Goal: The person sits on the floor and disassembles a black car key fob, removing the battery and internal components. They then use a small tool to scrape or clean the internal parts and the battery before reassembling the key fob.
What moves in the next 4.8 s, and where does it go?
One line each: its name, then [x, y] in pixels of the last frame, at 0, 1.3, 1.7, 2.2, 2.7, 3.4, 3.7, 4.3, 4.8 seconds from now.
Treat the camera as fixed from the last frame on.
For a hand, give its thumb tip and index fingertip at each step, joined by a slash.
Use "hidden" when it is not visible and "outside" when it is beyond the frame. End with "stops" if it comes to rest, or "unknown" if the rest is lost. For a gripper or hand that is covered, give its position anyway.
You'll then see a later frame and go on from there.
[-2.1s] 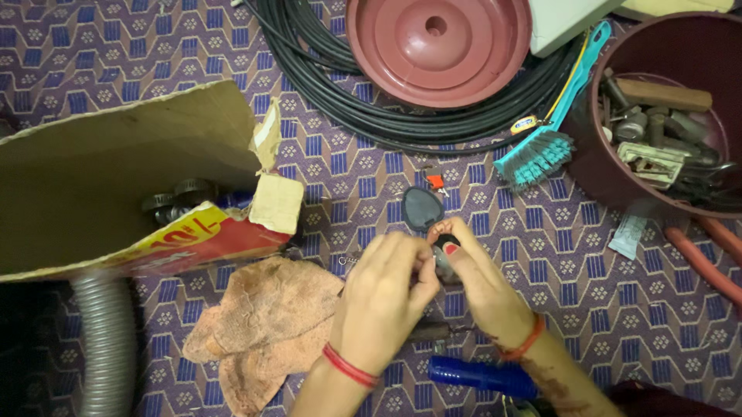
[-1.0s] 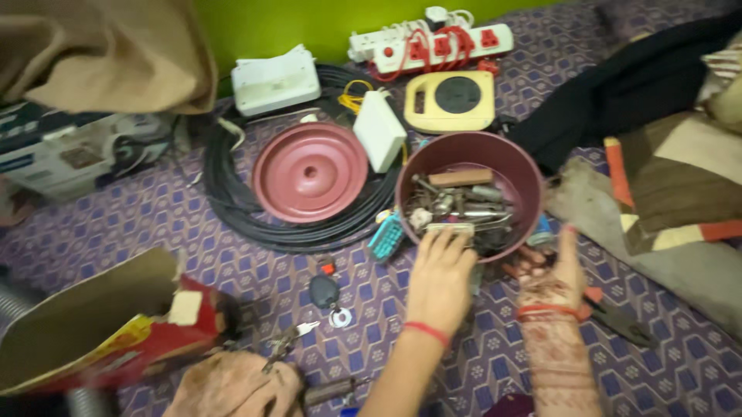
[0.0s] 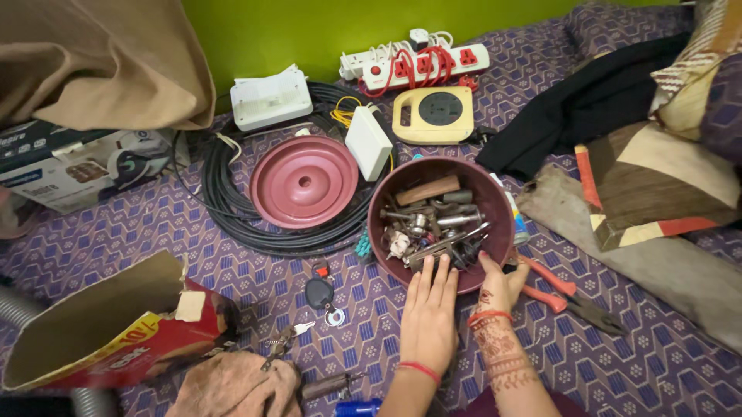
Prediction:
black lock with metal tab: [510, 269] [508, 263] [506, 264] [505, 268] [503, 270] [504, 270] [501, 268] [490, 256] [369, 298]
maroon tub of tools: [441, 224] [439, 220] [437, 223] [437, 224] [436, 226] [435, 221] [435, 218] [426, 207] [436, 207]
wooden block: [427, 190] [468, 255] [456, 239] [466, 251] [461, 251] [440, 230] stops
thin metal nail: hidden hidden hidden hidden hidden hidden hidden [434, 239] [303, 344]
left hand: [447, 308]/[451, 267] [467, 276]/[455, 244] [433, 211]/[410, 181] [461, 268]/[448, 235] [455, 255]/[440, 243] [406, 186]/[409, 192] [408, 184]/[411, 188] [414, 225]/[409, 223] [290, 332]/[304, 312]
right hand: [484, 252]/[506, 247] [484, 256]/[502, 241] [478, 254]/[500, 243] [480, 257]/[503, 244] [478, 258]/[499, 247] [476, 260]/[499, 247] [474, 259]/[499, 245] [469, 243]/[490, 237] [387, 291]/[371, 281]

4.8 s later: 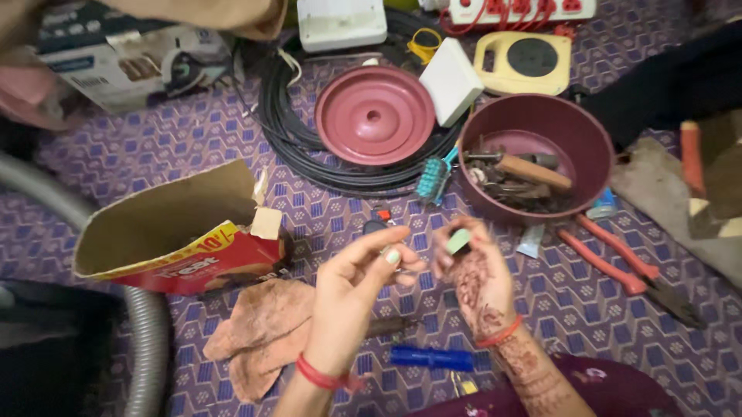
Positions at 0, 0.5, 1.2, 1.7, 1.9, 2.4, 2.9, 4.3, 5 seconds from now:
black lock with metal tab: [459, 241] [412, 259] [416, 265] [418, 261] [417, 263] [416, 264] [426, 278] [415, 265] [416, 267]
thin metal nail: [403, 271] [374, 245] [385, 254] [397, 259] [402, 270] hidden hidden [385, 263] [386, 267]
left hand: [392, 257]/[406, 239] [373, 251]/[383, 243] [385, 256]/[388, 246] [385, 267]/[387, 272] [395, 277]/[403, 296] [386, 290]/[388, 277] [392, 290]/[394, 277] [388, 265]/[383, 264] [393, 268]/[385, 269]
right hand: [483, 236]/[463, 224] [420, 251]/[401, 244] [427, 261]/[408, 252] [420, 261]/[412, 256] [419, 263]/[411, 257] [419, 264]/[409, 262] [422, 252]/[416, 273] [425, 250]/[409, 253] [426, 254]/[411, 255]

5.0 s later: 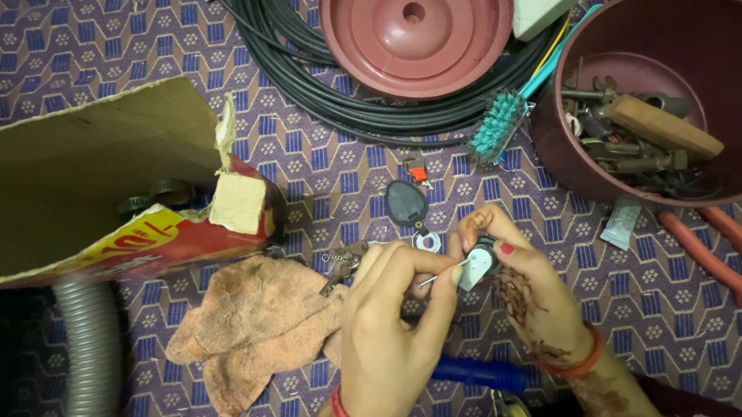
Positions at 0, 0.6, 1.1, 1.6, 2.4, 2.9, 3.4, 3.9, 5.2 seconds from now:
black lock with metal tab: [480, 261] [477, 268] [465, 259] [465, 259] [479, 279] [471, 256] [474, 250] [470, 250] [476, 255]
thin metal nail: [444, 272] [445, 276] [434, 275] [433, 285] hidden hidden [426, 312] [426, 312] hidden
bunch of keys: [347, 262] [347, 262] [347, 262] [347, 262] [347, 262] [347, 262] [362, 255] [373, 251] [428, 286]
left hand: [455, 273]/[442, 274] [457, 277]/[447, 277] [447, 275]/[432, 276] [450, 281]/[440, 278] [455, 296]/[460, 290] [437, 267]/[434, 262] [369, 262]/[372, 251] [370, 254]/[352, 239] [451, 276]/[452, 252]
right hand: [500, 244]/[470, 238] [496, 244]/[471, 247] [488, 258]/[468, 239] [490, 276]/[478, 247] [491, 260]/[471, 248] [484, 242]/[466, 234] [488, 210]/[463, 235] [481, 212]/[457, 240] [487, 224]/[466, 246]

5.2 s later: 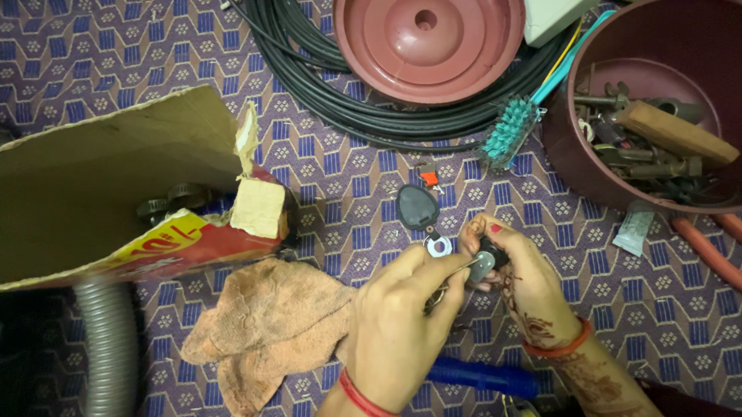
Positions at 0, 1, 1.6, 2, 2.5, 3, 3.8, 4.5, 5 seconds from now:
black lock with metal tab: [486, 259] [480, 262] [479, 264] [474, 265] [470, 264] [461, 262] [465, 276] [483, 263] [485, 264]
bunch of keys: [438, 293] hidden hidden hidden hidden hidden hidden [437, 272] [425, 277]
left hand: [461, 281]/[462, 256] [457, 270]/[452, 271] [456, 270]/[453, 271] [454, 269]/[452, 266] [451, 269]/[445, 273] [443, 270]/[437, 275] [450, 284]/[444, 281] [447, 272]/[441, 265] [417, 247]/[441, 247]
right hand: [497, 227]/[476, 250] [489, 230]/[466, 248] [486, 230]/[463, 254] [485, 233]/[459, 255] [482, 232]/[459, 256] [477, 250]/[459, 247] [476, 236]/[458, 256] [490, 233]/[467, 252] [488, 229]/[469, 256]

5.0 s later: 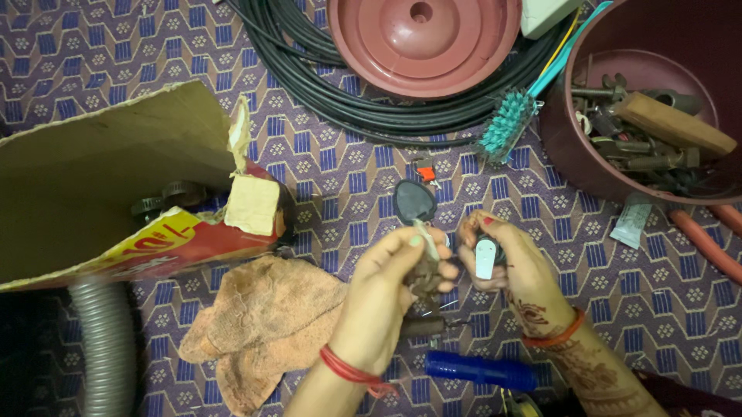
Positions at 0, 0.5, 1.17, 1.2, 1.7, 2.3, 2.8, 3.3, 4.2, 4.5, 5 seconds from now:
black lock with metal tab: [486, 255] [485, 278] [476, 278] [476, 278] [478, 273] [482, 266] [489, 272] [492, 262] [491, 293] [485, 355] [509, 400]
bunch of keys: [424, 269] [417, 252] [416, 251] [416, 251] [418, 250] [424, 252] [428, 255] [424, 258] [419, 272] [414, 331] [428, 384]
left hand: [417, 238]/[441, 239] [400, 237]/[418, 209] [408, 246]/[412, 210] [408, 246]/[412, 211] [419, 258]/[411, 211] [438, 250]/[441, 223] [419, 242]/[430, 227] [424, 242]/[434, 242] [392, 261]/[406, 245] [391, 309]/[398, 290] [389, 411]/[365, 360]
right hand: [489, 220]/[470, 247] [471, 232]/[462, 249] [434, 279]/[430, 250] [434, 278]/[430, 250] [438, 276]/[440, 252] [445, 263]/[434, 248] [454, 255]/[446, 244] [455, 249]/[452, 251] [453, 279]/[449, 263] [439, 343]/[437, 319] [461, 393]/[463, 371]

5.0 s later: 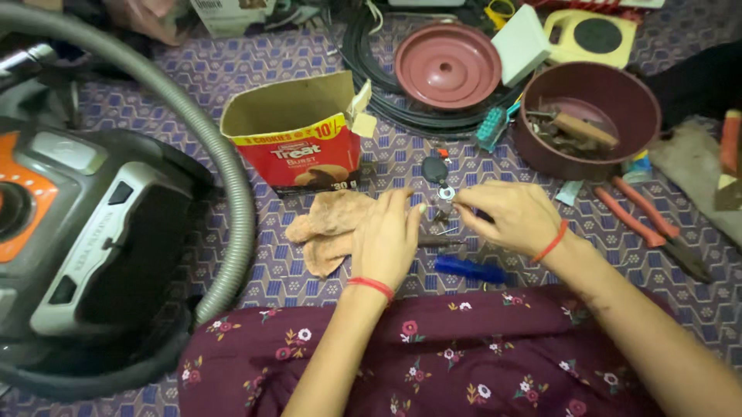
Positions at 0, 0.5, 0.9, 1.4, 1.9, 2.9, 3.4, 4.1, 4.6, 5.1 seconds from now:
black lock with metal tab: [483, 215] [484, 218] [477, 191] [471, 171] [471, 175] stops
bunch of keys: [443, 212] [431, 208] [438, 184] [437, 184] [435, 177] [440, 166] [434, 181] [433, 189] stops
left hand: [425, 209]/[413, 193] [436, 203]/[433, 203] [451, 178]/[449, 178] [449, 184]/[448, 177] [450, 176]/[439, 166] [446, 169]/[442, 155] [447, 174]/[441, 175] [446, 182]/[445, 194] stops
right hand: [460, 212]/[461, 205] [475, 185]/[462, 198] [482, 160]/[467, 180] [475, 144]/[460, 161] [474, 150]/[465, 165] [480, 148]/[462, 167] stops

